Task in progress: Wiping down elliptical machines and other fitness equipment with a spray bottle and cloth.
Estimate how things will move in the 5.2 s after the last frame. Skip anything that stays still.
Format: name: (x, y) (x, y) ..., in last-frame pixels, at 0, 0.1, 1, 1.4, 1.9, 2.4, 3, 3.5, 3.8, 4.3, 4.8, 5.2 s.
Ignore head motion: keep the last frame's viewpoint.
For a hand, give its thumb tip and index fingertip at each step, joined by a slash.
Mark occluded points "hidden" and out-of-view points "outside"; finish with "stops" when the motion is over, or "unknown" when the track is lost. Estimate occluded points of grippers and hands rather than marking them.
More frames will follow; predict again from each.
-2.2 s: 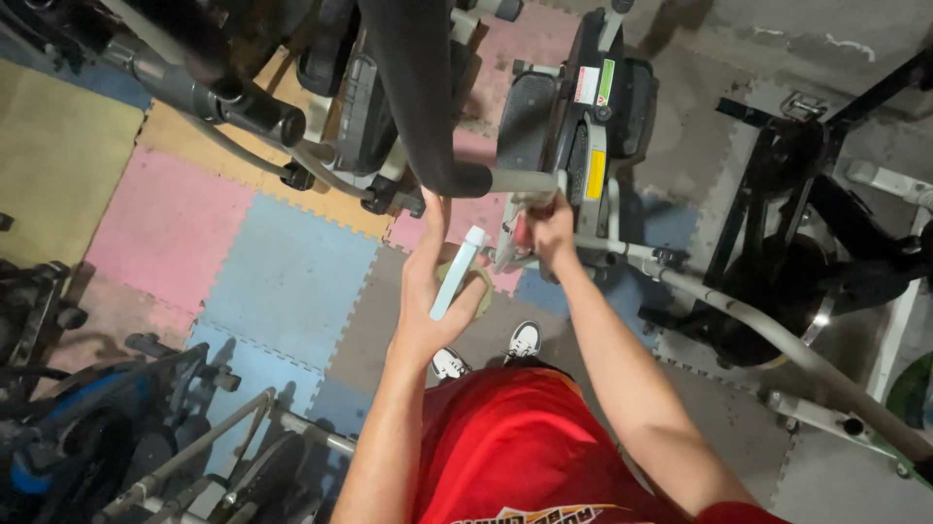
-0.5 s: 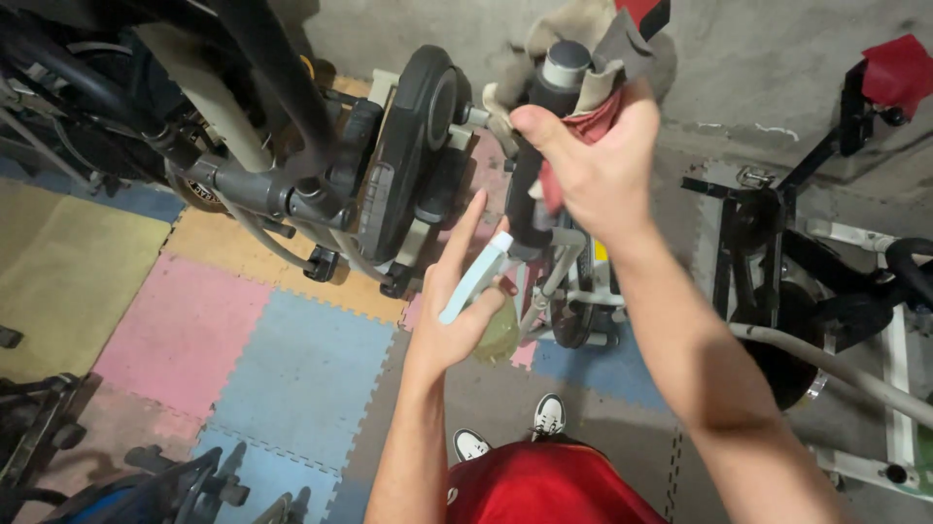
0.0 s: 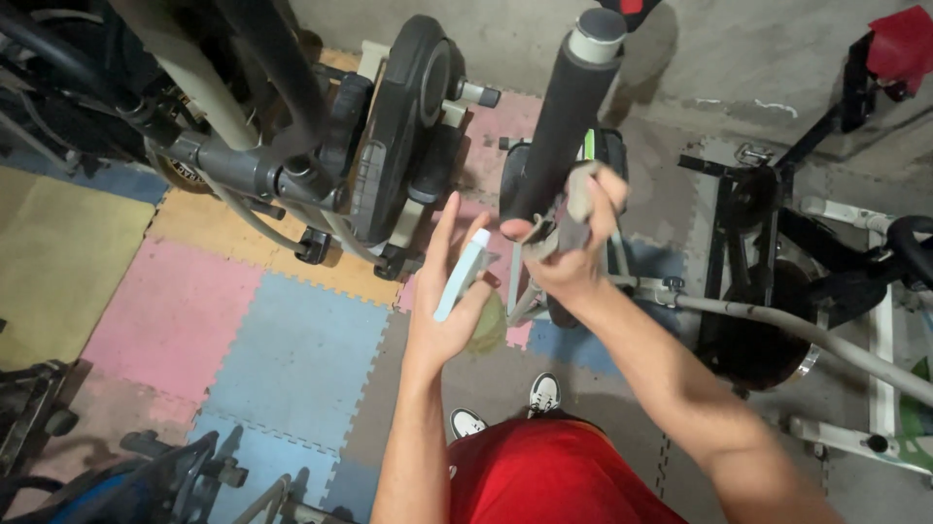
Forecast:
green spray bottle with white trigger: (474, 294) (473, 293) (448, 307) (459, 313) (526, 325) (550, 347) (532, 356) (520, 374) (519, 370) (510, 366) (508, 353) (502, 356)
red and beige cleaning cloth: (571, 218) (571, 167) (555, 191) (551, 197) (576, 215) (580, 285) (508, 276) (524, 283) (533, 268) (525, 296) (538, 279) (531, 298)
left hand: (479, 288)/(452, 195) (478, 285)/(453, 192) (459, 297)/(464, 243) (469, 306)/(475, 258) (534, 319)/(537, 292) (553, 345)/(552, 334) (534, 358)/(528, 337) (524, 376)/(516, 355) (522, 372)/(515, 355) (512, 365)/(508, 352) (512, 352)/(508, 342) (504, 355)/(503, 348)
right hand: (502, 228)/(586, 185) (486, 208)/(543, 146) (510, 144)/(516, 112) (537, 239)/(506, 235) (588, 240)/(584, 191) (597, 294)/(576, 270) (526, 279)/(505, 271) (532, 293)/(510, 283) (533, 285)/(523, 267) (518, 306)/(510, 296) (539, 296)/(522, 287) (531, 311)/(520, 303)

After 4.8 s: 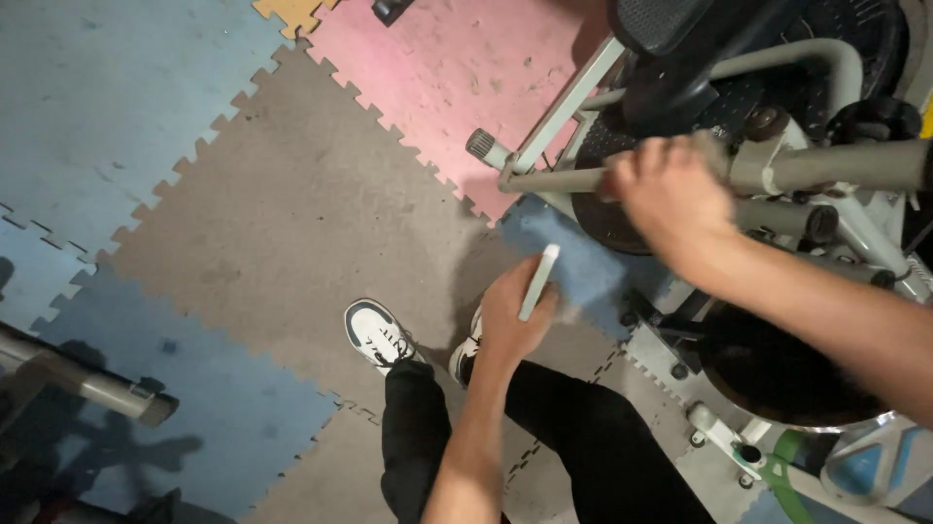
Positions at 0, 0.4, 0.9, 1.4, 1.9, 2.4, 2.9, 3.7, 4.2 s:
green spray bottle with white trigger: (536, 287) (501, 270) (509, 272) (509, 266) (503, 267) (558, 281) (577, 291) (559, 298) (559, 291)
red and beige cleaning cloth: (697, 153) (599, 175) (529, 171) (646, 177) (538, 173) (647, 246) (663, 207) (723, 125) hidden
left hand: (550, 290)/(548, 261) (510, 272)/(509, 252) (515, 277)/(513, 252) (523, 275)/(514, 245) (508, 272)/(504, 247) (562, 285)/(566, 260) (579, 298)/(594, 263) (563, 304)/(573, 264) (561, 299)/(573, 266)
right hand: (668, 193)/(636, 151) (583, 199)/(570, 171) (542, 174)/(513, 163) (603, 197)/(598, 163) (539, 198)/(516, 169) (644, 284)/(624, 242) (666, 201)/(675, 181) (688, 159)/(713, 129) (665, 200)/(685, 167)

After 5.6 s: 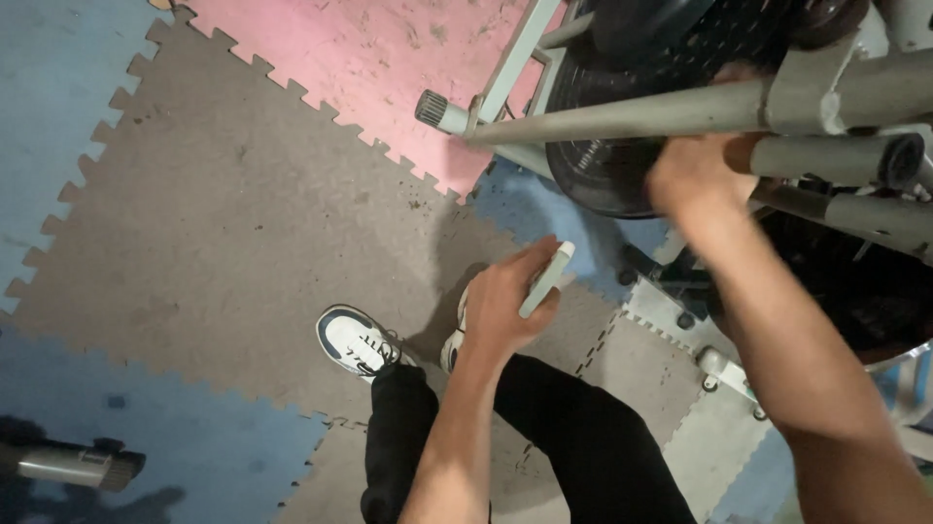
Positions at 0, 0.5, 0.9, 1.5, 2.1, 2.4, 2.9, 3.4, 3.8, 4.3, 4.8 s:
green spray bottle with white trigger: (544, 282) (549, 281) (555, 282) (548, 280) (565, 248) (566, 246) (546, 251) (536, 260) (545, 260) (545, 260) (534, 261)
red and beige cleaning cloth: hidden (617, 188) hidden hidden (652, 159) (692, 63) (719, 73) (649, 144) (600, 160) (656, 118) (741, 56)
left hand: (549, 292)/(556, 242) (552, 287)/(563, 237) (556, 287)/(568, 244) (552, 290)/(559, 239) (572, 256)/(575, 226) (568, 254)/(574, 213) (552, 258)/(552, 213) (541, 265)/(542, 225) (547, 267)/(551, 226) (549, 269)/(546, 226) (539, 269)/(537, 226)
right hand: (666, 161)/(682, 117) (583, 215)/(583, 172) (592, 123)/(601, 105) (667, 163)/(681, 128) (657, 198)/(656, 175) (612, 108)/(632, 78) (636, 109)/(671, 65) (626, 179)/(640, 148) (565, 180)/(569, 145) (587, 140)/(602, 106) (714, 97)/(743, 60)

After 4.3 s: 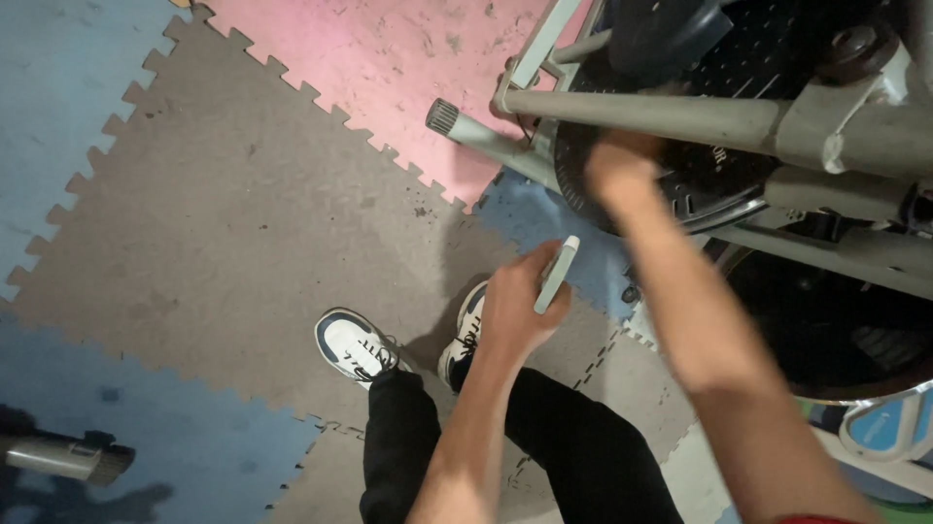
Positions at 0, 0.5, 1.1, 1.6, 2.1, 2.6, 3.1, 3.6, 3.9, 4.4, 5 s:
green spray bottle with white trigger: (554, 277) (543, 277) (544, 272) (527, 321) (542, 489) hidden hidden hidden hidden hidden hidden
red and beige cleaning cloth: (672, 138) (763, 81) (702, 165) (626, 189) (585, 261) outside hidden hidden hidden hidden hidden
left hand: (559, 287)/(557, 243) (548, 286)/(548, 242) (548, 283)/(547, 239) (529, 325)/(516, 263) (551, 498)/(534, 402) unknown
right hand: (600, 156)/(616, 123) (733, 120)/(765, 86) (662, 186)/(673, 149) (587, 223)/(588, 192) (607, 270)/(601, 236) outside/(704, 481) unknown

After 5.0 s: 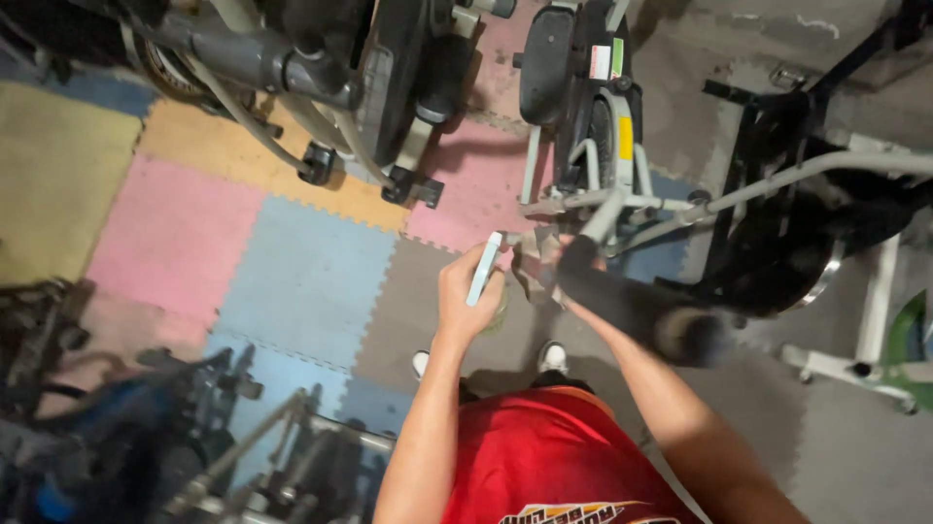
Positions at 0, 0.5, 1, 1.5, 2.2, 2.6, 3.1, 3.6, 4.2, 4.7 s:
green spray bottle with white trigger: (487, 282) (422, 224) (441, 136) (422, 49) outside outside outside outside outside outside
red and beige cleaning cloth: (539, 262) (477, 203) (495, 138) (512, 39) outside outside outside outside outside outside
left hand: (496, 271)/(502, 247) (431, 216)/(437, 204) (453, 131)/(466, 105) (436, 35)/(454, 19) outside outside outside outside outside outside
right hand: (574, 242)/(560, 243) (480, 205)/(493, 183) (483, 151)/(516, 120) (503, 49)/(529, 36) outside outside outside outside outside outside

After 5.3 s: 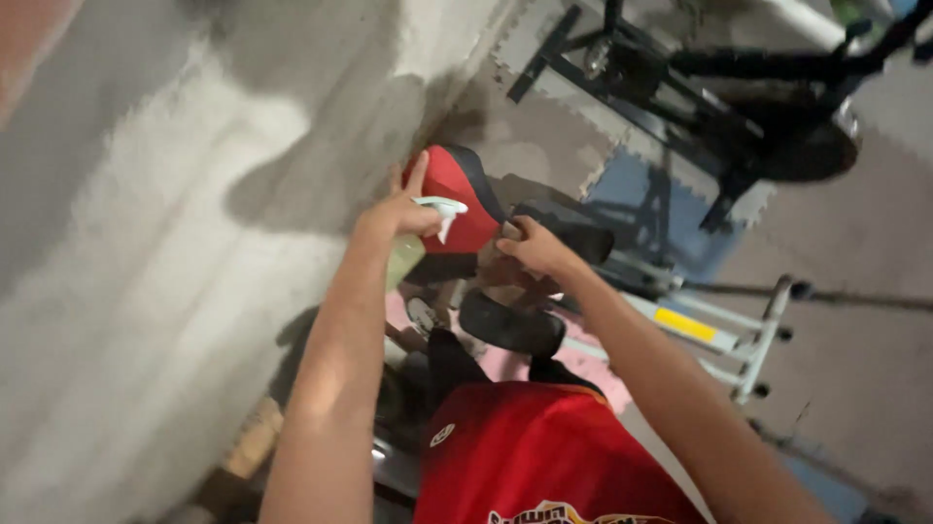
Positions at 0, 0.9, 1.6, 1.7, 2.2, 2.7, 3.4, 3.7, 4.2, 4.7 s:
green spray bottle with white trigger: (415, 240) (390, 235) (371, 217) (368, 221) (373, 207) (419, 134) (436, 95) (436, 105) (541, 189) (613, 247)
red and beige cleaning cloth: (510, 262) (492, 260) (483, 248) (479, 245) (488, 240) (535, 201) (539, 158) (539, 169) (610, 295) (680, 350)
grey elliptical machine with red seat: (620, 298) (602, 293) (602, 292) (596, 290) (602, 287) (626, 273) (624, 253) (626, 252) (634, 257) (634, 257)
left hand: (434, 228)/(422, 158) (419, 207)/(418, 122) (400, 185)/(424, 126) (395, 190)/(419, 128) (399, 173)/(429, 120) (443, 104)/(485, 49) (471, 67)/(508, 21) (473, 95)/(508, 19) (576, 195)/(645, 127) (639, 254)/(729, 210)
right hand: (500, 243)/(512, 223) (496, 237)/(507, 230) (495, 228)/(514, 221) (493, 229)/(512, 221) (508, 222)/(514, 221) (563, 182)/(568, 178) (569, 141)/(573, 141) (568, 145)/(586, 147) (645, 277)/(656, 275) (715, 361)/(715, 359)

